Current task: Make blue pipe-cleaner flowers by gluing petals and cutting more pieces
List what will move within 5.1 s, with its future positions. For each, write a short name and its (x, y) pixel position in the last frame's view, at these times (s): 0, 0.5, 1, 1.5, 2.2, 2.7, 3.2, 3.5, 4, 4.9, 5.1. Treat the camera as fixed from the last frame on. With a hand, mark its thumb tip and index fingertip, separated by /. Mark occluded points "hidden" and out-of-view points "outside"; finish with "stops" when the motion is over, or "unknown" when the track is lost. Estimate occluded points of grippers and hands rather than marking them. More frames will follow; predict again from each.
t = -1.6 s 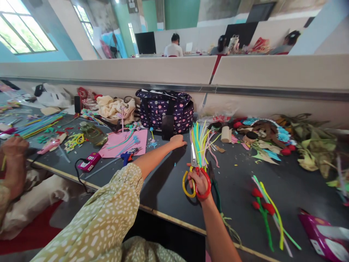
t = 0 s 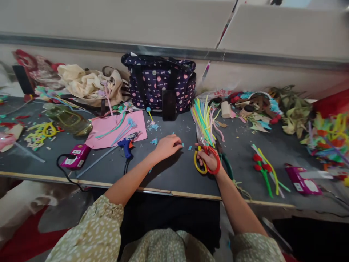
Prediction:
red and yellow handled scissors: (203, 148) (202, 148) (200, 149) (199, 150) (192, 152) (197, 150) (191, 153) (188, 156) (178, 156) (197, 159) (199, 162)
light blue pipe cleaner: (167, 137) (167, 137) (167, 137) (167, 137) (167, 137) (167, 137) (167, 137) (167, 137) (167, 137) (157, 150) (156, 150)
left hand: (181, 146)/(180, 145) (188, 149)/(189, 148) (187, 147)/(187, 149) (180, 145)/(179, 147) (183, 149)/(182, 150) (181, 146)/(182, 146) (185, 144)/(183, 150) (183, 146)/(180, 149) (165, 136)/(163, 137) (170, 143)/(168, 145) (172, 143)/(171, 145)
right hand: (198, 151)/(196, 145) (197, 152)/(195, 146) (196, 153)/(192, 148) (196, 154)/(192, 148) (190, 157)/(186, 152) (193, 154)/(190, 148) (188, 162)/(187, 155) (183, 165)/(187, 166) (178, 168)/(181, 162) (196, 178)/(192, 166) (202, 178)/(195, 166)

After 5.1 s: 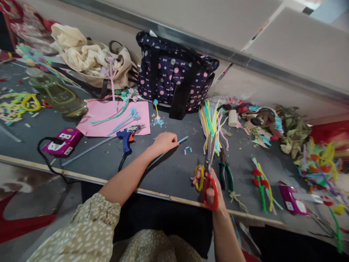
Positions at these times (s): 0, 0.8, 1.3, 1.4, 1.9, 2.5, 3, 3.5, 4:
red and yellow handled scissors: (208, 170) (213, 173) (210, 172) (210, 171) (212, 170) (205, 166) (203, 165) (203, 165) (199, 161)
left hand: (177, 143)/(175, 145) (186, 148)/(185, 147) (185, 145)/(184, 144) (185, 145)/(184, 143) (184, 143)/(183, 142) (186, 147)/(184, 147) (186, 147)/(184, 146) (186, 147)/(184, 146) (184, 148)/(181, 147)
right hand: (212, 190)/(201, 173) (210, 177)/(209, 178) (207, 176)/(208, 179) (208, 177)/(208, 179) (213, 180)/(206, 178) (209, 173)/(204, 178) (206, 173)/(203, 177) (205, 172)/(204, 175) (200, 164)/(200, 172)

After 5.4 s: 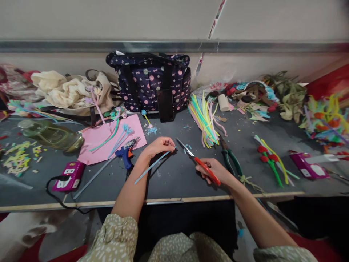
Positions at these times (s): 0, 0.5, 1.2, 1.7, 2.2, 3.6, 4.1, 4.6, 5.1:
red and yellow handled scissors: (195, 158) (203, 156) (205, 148) (205, 149) (206, 149) (206, 149) (210, 160) (207, 163) (204, 169)
light blue pipe cleaner: (155, 163) (163, 163) (169, 156) (168, 157) (166, 158) (173, 152) (173, 159) (170, 160) (169, 162)
left hand: (176, 149)/(174, 148) (178, 144)/(175, 143) (174, 140)/(173, 139) (176, 143)/(177, 142) (182, 136)/(180, 138) (177, 151)/(173, 153) (179, 151)/(176, 153) (177, 149)/(175, 150) (178, 153)/(176, 153)
right hand: (196, 168)/(200, 171) (201, 167)/(200, 165) (207, 154)/(210, 155) (205, 159)/(204, 156) (207, 159)/(204, 155) (207, 161)/(206, 155) (209, 175)/(205, 162) (214, 178)/(204, 172) (210, 184)/(205, 178)

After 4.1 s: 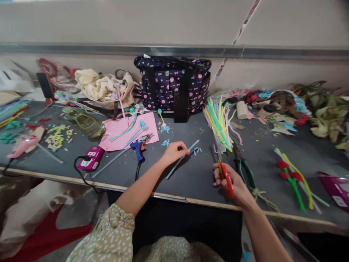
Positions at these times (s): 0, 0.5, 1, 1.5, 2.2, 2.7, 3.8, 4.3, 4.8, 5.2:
red and yellow handled scissors: (220, 164) (215, 166) (212, 171) (211, 171) (209, 168) (207, 165) (207, 165) (205, 166) (198, 173) (193, 175)
light blue pipe cleaner: (182, 158) (179, 157) (178, 159) (177, 161) (175, 162) (173, 157) (172, 154) (172, 155) (174, 152) (173, 149)
left hand: (189, 151)/(186, 152) (188, 148)/(185, 148) (188, 152)/(186, 152) (189, 154)/(187, 154) (188, 154)/(186, 154) (183, 153)/(184, 152) (181, 152)/(181, 151) (180, 152)/(180, 151) (182, 148)/(180, 148) (180, 144)/(178, 143)
right hand: (218, 179)/(215, 166) (222, 181)/(212, 175) (218, 187)/(212, 181) (217, 184)/(212, 181) (213, 174)/(211, 179) (208, 169)/(209, 177) (210, 168)/(210, 177) (205, 169)/(209, 176) (199, 180)/(208, 183) (198, 175)/(205, 175)

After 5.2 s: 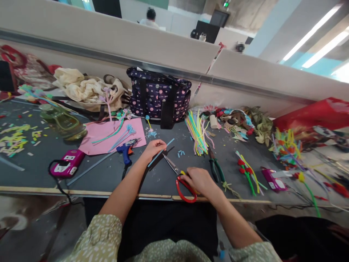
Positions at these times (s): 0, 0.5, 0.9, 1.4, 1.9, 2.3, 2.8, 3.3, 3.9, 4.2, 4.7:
red and yellow handled scissors: (179, 174) (178, 172) (178, 172) (178, 172) (179, 173) (181, 170) (190, 163) (197, 157) (194, 163) (188, 162) (188, 162)
left hand: (168, 147)/(165, 146) (166, 146)/(164, 145) (166, 145)/(164, 145) (167, 145)/(165, 145) (167, 146)/(165, 145) (166, 145)/(164, 144) (166, 144)/(165, 144) (167, 145)/(165, 145) (169, 148)/(168, 148) (171, 151)/(170, 150) (173, 153)/(172, 153)
right hand: (183, 174)/(188, 175) (190, 138)/(192, 137) (187, 140)/(188, 141) (189, 156)/(186, 155) (187, 185)/(182, 170) (186, 181)/(185, 170) (196, 173)/(191, 169) (197, 172)/(192, 157) (191, 166)/(192, 171) (186, 165)/(188, 172) (186, 162)/(187, 169)

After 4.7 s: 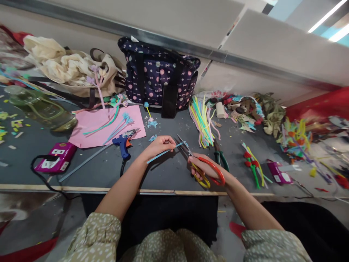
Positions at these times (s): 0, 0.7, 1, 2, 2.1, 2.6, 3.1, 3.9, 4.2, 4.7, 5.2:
right hand: (191, 157)/(191, 164) (188, 157)/(190, 164) (185, 154)/(189, 163) (184, 156)/(187, 165) (185, 156)/(188, 164) (192, 163)/(191, 159) (188, 162)/(191, 167) stops

